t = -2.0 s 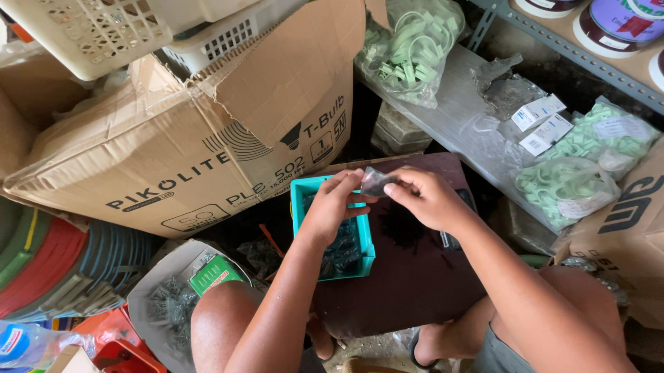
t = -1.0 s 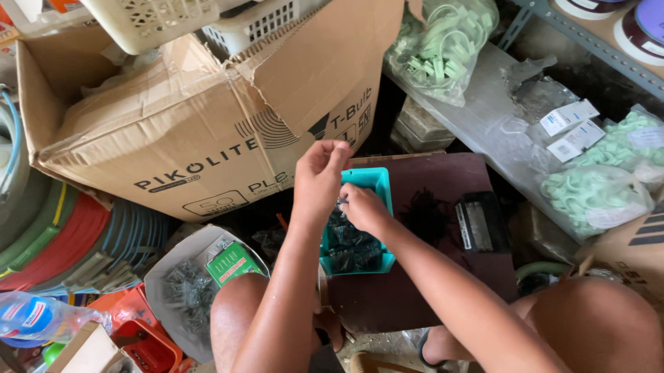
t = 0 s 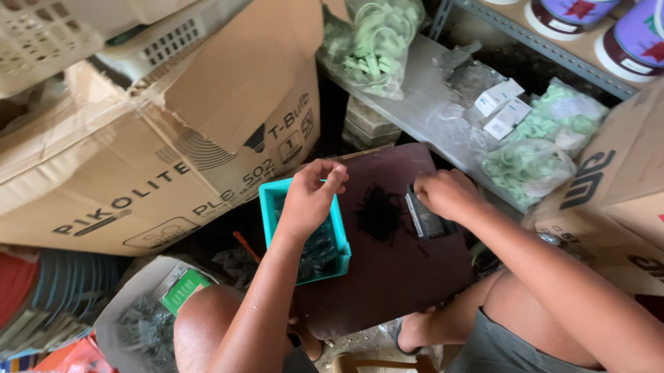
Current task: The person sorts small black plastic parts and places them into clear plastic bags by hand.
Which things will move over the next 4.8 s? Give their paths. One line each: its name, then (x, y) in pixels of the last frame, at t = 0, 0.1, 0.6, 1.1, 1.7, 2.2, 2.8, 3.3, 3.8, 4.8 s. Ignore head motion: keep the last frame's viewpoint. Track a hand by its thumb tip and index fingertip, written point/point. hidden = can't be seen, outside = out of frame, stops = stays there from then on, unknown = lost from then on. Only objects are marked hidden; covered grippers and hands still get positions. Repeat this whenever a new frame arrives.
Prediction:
small clear plastic bag: hidden hidden hidden (436, 199) (397, 183) (379, 184) (365, 182) (370, 182) (380, 189) (378, 197)
small black plastic part: hidden hidden hidden hidden hidden hidden hidden hidden (398, 167) (386, 184)
left hand: (341, 170)/(346, 170) (350, 170)/(355, 171) (365, 174)/(368, 175) (371, 181)/(371, 180) (377, 171)/(376, 173) (373, 172)/(375, 172) (369, 172)/(362, 173) (365, 170)/(372, 173) (380, 183)/(382, 179) (386, 188)/(383, 183)
right hand: (419, 196)/(422, 195) (426, 200)/(429, 199) (422, 212)/(427, 215) (436, 194)/(433, 190) (427, 156)/(398, 171) (380, 197)/(382, 192) (392, 217)/(400, 224) (395, 221)/(393, 219) (407, 160)/(406, 151) (387, 186)/(385, 181)

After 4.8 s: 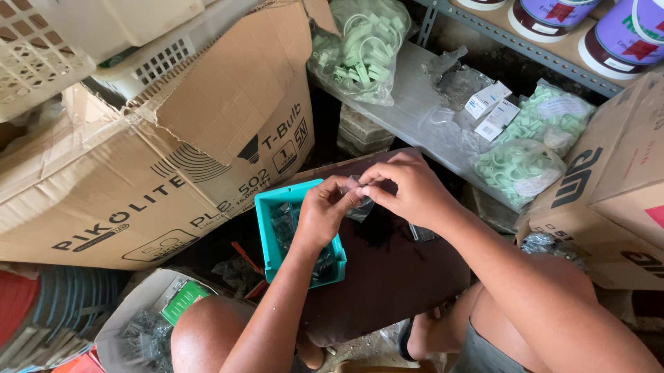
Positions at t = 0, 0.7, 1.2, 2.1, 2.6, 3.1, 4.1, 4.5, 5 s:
small clear plastic bag: (358, 199) (354, 189) (351, 175) (345, 169) (348, 170) (350, 166) (356, 164) (356, 173) (355, 167)
small black plastic part: (364, 185) (357, 171) hidden hidden hidden hidden hidden hidden hidden
left hand: (366, 189)/(363, 185) (350, 184)/(354, 177) (331, 171)/(345, 166) (319, 164)/(332, 161) (322, 167)/(334, 163) (323, 162)/(334, 160) (331, 161)/(340, 161) (341, 165)/(352, 163) (335, 164)/(343, 162)
right hand: (365, 188)/(363, 183) (370, 172)/(368, 169) (365, 173)/(365, 169) (377, 165)/(374, 164) (360, 234)/(357, 224) (374, 211)/(359, 208) (381, 156)/(378, 149) (360, 176)/(352, 168) (372, 178)/(371, 168)

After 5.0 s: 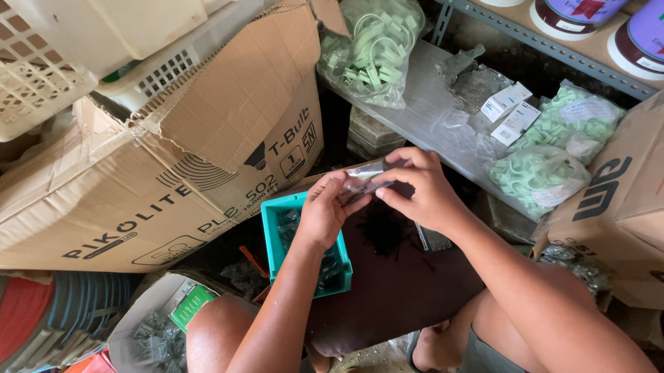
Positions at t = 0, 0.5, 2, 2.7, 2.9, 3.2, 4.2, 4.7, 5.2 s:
left hand: (342, 176)/(350, 174) (333, 173)/(343, 169) (325, 171)/(335, 171) (336, 174)/(349, 172) (343, 177)/(356, 172) (340, 176)/(355, 170) (328, 171)/(342, 168) stops
right hand: (380, 191)/(378, 181) (392, 173)/(391, 170) (377, 210)/(377, 209) (388, 179)/(383, 169) (366, 190)/(361, 179) (370, 192)/(361, 175) (376, 213)/(379, 214) (369, 233)/(365, 229) (375, 221)/(377, 218)

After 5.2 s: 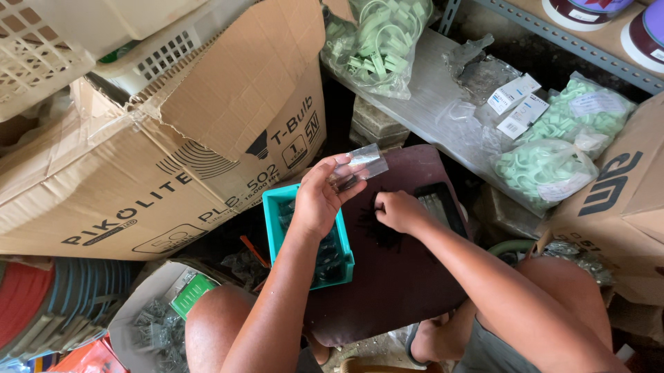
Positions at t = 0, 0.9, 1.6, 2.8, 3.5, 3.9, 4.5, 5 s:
right hand: (377, 213)/(380, 211) (408, 152)/(409, 140) (373, 189)/(363, 172) (381, 231)/(385, 233) (385, 217)/(383, 219) (391, 187)/(387, 178) (410, 150)/(411, 141) (401, 154)/(401, 145)

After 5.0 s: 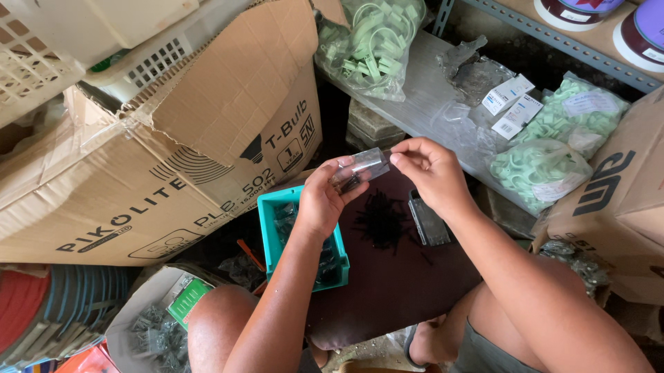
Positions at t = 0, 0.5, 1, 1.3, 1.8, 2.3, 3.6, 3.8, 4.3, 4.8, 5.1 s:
small clear plastic bag: (361, 169) (362, 177) (367, 176) (369, 175) (356, 171) (364, 177) (362, 180) (362, 181) (362, 187) (350, 175) (346, 173)
left hand: (336, 162)/(350, 159) (345, 167)/(360, 165) (342, 167)/(358, 165) (345, 167)/(361, 165) (329, 164)/(345, 160) (333, 168)/(354, 164) (333, 172)/(352, 166) (336, 173)/(353, 168) (340, 178)/(356, 171) (326, 169)/(342, 164) (319, 167)/(337, 162)
right hand: (393, 157)/(393, 147) (362, 182)/(354, 168) (375, 183)/(370, 169) (374, 189)/(370, 173) (410, 164)/(405, 169) (414, 269)/(413, 261) (399, 174)/(395, 162) (390, 174)/(381, 168) (363, 201)/(358, 183) (391, 168)/(383, 161) (371, 217)/(374, 218)

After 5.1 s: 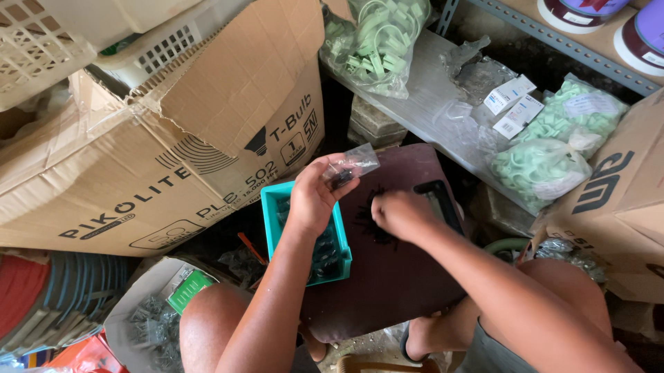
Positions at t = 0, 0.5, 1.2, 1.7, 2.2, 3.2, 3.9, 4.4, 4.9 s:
small black plastic part: hidden hidden hidden (395, 145) (367, 170) hidden hidden hidden hidden
left hand: (325, 159)/(343, 155) (328, 159)/(347, 156) (326, 160)/(346, 157) (328, 157)/(347, 153) (340, 163)/(356, 159) (342, 163)/(358, 159) (324, 158)/(341, 154) stops
right hand: (374, 211)/(376, 212) (371, 227)/(373, 229) (373, 219)/(371, 219) (406, 153)/(406, 140) (377, 172)/(374, 162) (371, 187)/(369, 176) (375, 222)/(372, 220) (373, 218)/(372, 220) (371, 189)/(368, 182)

